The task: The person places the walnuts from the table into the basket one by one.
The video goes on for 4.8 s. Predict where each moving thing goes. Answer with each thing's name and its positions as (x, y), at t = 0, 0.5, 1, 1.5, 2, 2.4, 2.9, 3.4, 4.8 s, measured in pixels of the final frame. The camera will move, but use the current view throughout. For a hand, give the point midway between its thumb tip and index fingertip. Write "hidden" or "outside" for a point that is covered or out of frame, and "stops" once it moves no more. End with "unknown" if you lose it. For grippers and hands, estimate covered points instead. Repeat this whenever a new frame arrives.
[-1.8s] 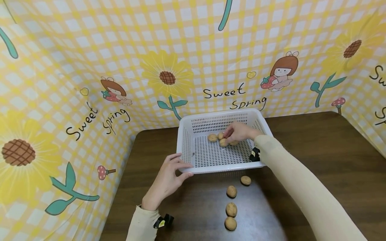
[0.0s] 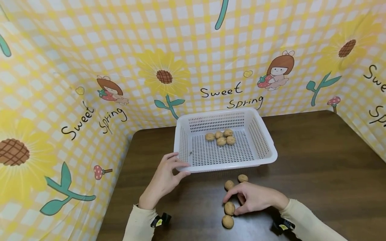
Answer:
walnut: (229, 208) (229, 209) (230, 207) (232, 195) (224, 160) (217, 134) (214, 132) (213, 140) (213, 143)
right hand: (221, 207) (221, 208) (221, 207) (225, 195) (217, 160) (210, 135) (206, 131) (206, 140) (213, 129)

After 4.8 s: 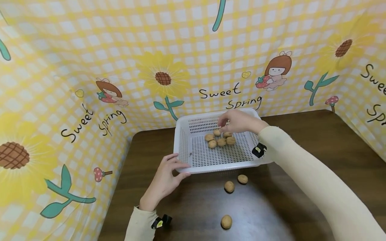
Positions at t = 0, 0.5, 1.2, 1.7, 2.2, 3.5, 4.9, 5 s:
walnut: (226, 222) (226, 222) (226, 221) (226, 222) (228, 222) (209, 124) (213, 148) (213, 148)
right hand: (212, 130) (212, 163) (219, 219) (219, 221) (220, 221) (203, 125) (207, 148) (206, 148)

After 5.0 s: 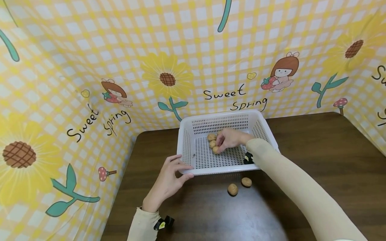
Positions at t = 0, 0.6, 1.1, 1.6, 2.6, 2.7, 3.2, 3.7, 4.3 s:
walnut: (217, 150) (221, 156) stops
walnut: (233, 189) (233, 189) (233, 189) (233, 189) (233, 192) (233, 192) (233, 194) (236, 193) (239, 163)
right hand: (210, 150) (212, 142) (216, 150) (221, 185) (225, 191) (225, 192) (226, 194) (228, 193) (232, 162)

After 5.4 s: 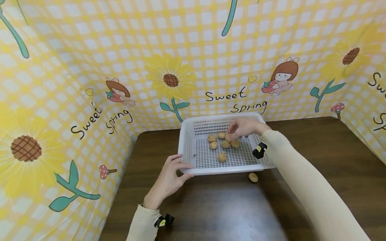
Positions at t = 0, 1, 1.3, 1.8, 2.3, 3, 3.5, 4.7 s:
walnut: (229, 137) (227, 146) stops
walnut: (253, 177) (253, 177) (253, 177) (253, 177) (253, 177) (253, 177) (256, 186) (252, 187)
right hand: (221, 136) (220, 145) (220, 145) (224, 134) (234, 181) (245, 179) (247, 186) (243, 189)

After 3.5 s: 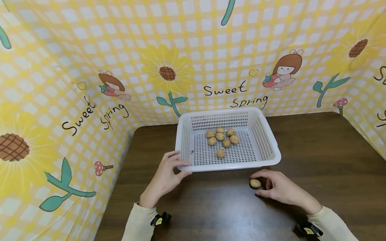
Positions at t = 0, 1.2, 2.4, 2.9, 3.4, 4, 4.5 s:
walnut: (255, 183) (251, 186) (247, 136) (231, 117) (220, 135) (219, 143) (220, 144)
right hand: (245, 184) (242, 187) (238, 138) (223, 117) (213, 133) (212, 142) (213, 142)

